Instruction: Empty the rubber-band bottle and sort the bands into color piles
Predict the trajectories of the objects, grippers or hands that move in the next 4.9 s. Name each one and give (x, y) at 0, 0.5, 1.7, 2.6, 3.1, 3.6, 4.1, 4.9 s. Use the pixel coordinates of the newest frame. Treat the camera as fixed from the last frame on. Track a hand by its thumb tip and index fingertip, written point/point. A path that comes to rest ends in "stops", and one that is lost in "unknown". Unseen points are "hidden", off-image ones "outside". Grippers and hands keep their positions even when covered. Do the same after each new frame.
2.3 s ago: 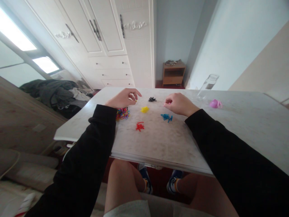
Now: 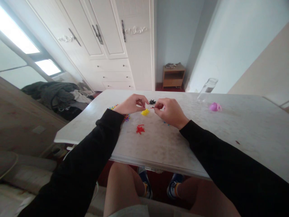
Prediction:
red rubber band: (154, 107) (150, 108) (146, 121) hidden hidden hidden hidden hidden
black rubber band: (153, 107) (152, 108) (153, 106) (153, 107) (151, 108) (148, 99) (149, 101) hidden
left hand: (146, 110)/(148, 106) (150, 111)/(151, 108) (144, 124)/(142, 122) (147, 115)/(146, 113) (152, 111)/(151, 110) (148, 102)/(144, 103) (148, 101)/(148, 102) (135, 93)/(136, 95)
right hand: (156, 109)/(155, 111) (154, 109)/(154, 111) (157, 106)/(156, 108) (156, 107)/(156, 109) (153, 107)/(154, 110) (161, 100)/(160, 100) (165, 99)/(164, 99) (167, 101)/(166, 103)

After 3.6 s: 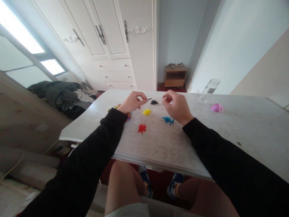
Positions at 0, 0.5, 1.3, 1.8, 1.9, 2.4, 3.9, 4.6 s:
left hand: (149, 102)/(146, 103) (150, 101)/(150, 102) (138, 93)/(138, 95) (128, 112)/(127, 112) (128, 114)/(128, 114) (122, 110)/(124, 110) (122, 114)/(124, 115) (126, 113)/(126, 115)
right hand: (163, 100)/(162, 100) (167, 99)/(166, 100) (169, 102)/(168, 104) (172, 102)/(171, 104) (172, 103)/(171, 104) (172, 103)/(170, 105) (170, 105)/(169, 107) (170, 105)/(170, 107)

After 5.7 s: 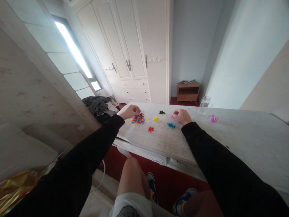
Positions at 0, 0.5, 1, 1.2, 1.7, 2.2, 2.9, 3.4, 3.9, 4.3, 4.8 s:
blue rubber band: hidden hidden hidden hidden hidden hidden (166, 111) (169, 119) (170, 123) hidden hidden
left hand: (140, 115)/(140, 114) (150, 115)/(149, 113) (166, 114)/(165, 110) (167, 114)/(168, 110) (165, 116)/(166, 112) (165, 116)/(165, 111) (165, 113)/(163, 113) (165, 114)/(163, 113) (165, 115)/(164, 114) (165, 117)/(165, 115) (165, 118)/(165, 116)
right hand: (173, 115)/(173, 116) (173, 115)/(172, 116) (166, 113)/(164, 110) (166, 113)/(165, 113) (165, 114)/(164, 115) (166, 113)/(166, 113) (168, 112)/(167, 113) (170, 119)/(170, 119) (172, 123)/(171, 123) (167, 115)/(168, 115) (167, 113)/(167, 115)

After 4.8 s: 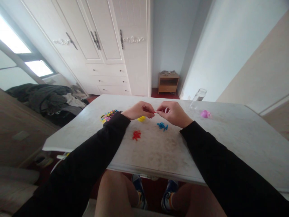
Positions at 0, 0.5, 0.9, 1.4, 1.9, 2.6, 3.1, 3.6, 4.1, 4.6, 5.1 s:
red rubber band: (155, 113) (138, 133) hidden hidden hidden hidden hidden hidden hidden hidden hidden
pink rubber band: hidden hidden hidden (153, 111) (155, 111) (162, 112) hidden hidden hidden hidden hidden
black rubber band: hidden hidden hidden (153, 109) (152, 108) (149, 106) (148, 106) (148, 107) (148, 107) hidden hidden
left hand: (155, 118)/(154, 115) (155, 116)/(153, 113) (156, 116)/(153, 114) (155, 115)/(153, 110) (154, 113)/(150, 108) (152, 108)/(146, 103) (150, 107)/(146, 105) (147, 107)/(147, 106) (148, 109)/(147, 106) (147, 106)/(146, 107) (145, 103)/(145, 103)
right hand: (158, 112)/(158, 114) (140, 134)/(138, 137) (147, 118)/(147, 120) (154, 114)/(154, 116) (159, 112)/(159, 114) (164, 113)/(163, 113) stops

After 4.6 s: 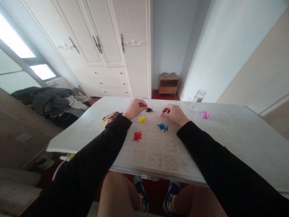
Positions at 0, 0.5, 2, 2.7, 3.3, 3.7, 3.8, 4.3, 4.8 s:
right hand: (162, 114)/(163, 114) (164, 114)/(163, 114) (163, 110)/(163, 110) (163, 110)/(163, 111) (162, 109)/(162, 111) (155, 112)/(155, 112) (154, 113)/(154, 112) (154, 111)/(155, 112) (159, 107)/(159, 109)

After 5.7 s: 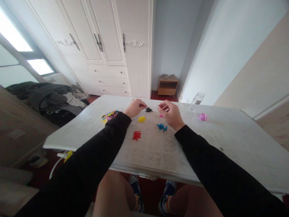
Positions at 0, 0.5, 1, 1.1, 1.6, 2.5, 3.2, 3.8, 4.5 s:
blue rubber band: hidden hidden (154, 110) (154, 110) (154, 111) (165, 126) hidden hidden hidden
red rubber band: hidden hidden (154, 106) (154, 106) (154, 107) (153, 107) (155, 112) (156, 113) (162, 105)
left hand: (146, 107)/(147, 107) (149, 107)/(148, 104) (155, 109)/(153, 108) (156, 110)/(153, 109) (156, 109)/(153, 109) (157, 108)/(152, 109) (157, 114)/(154, 112) stops
right hand: (158, 108)/(160, 108) (160, 108)/(160, 109) (155, 110)/(156, 111) (154, 111)/(155, 112) (157, 111)/(156, 112) (167, 127)/(167, 126) (158, 115)/(156, 112) (159, 112)/(158, 113) (165, 106)/(164, 107)

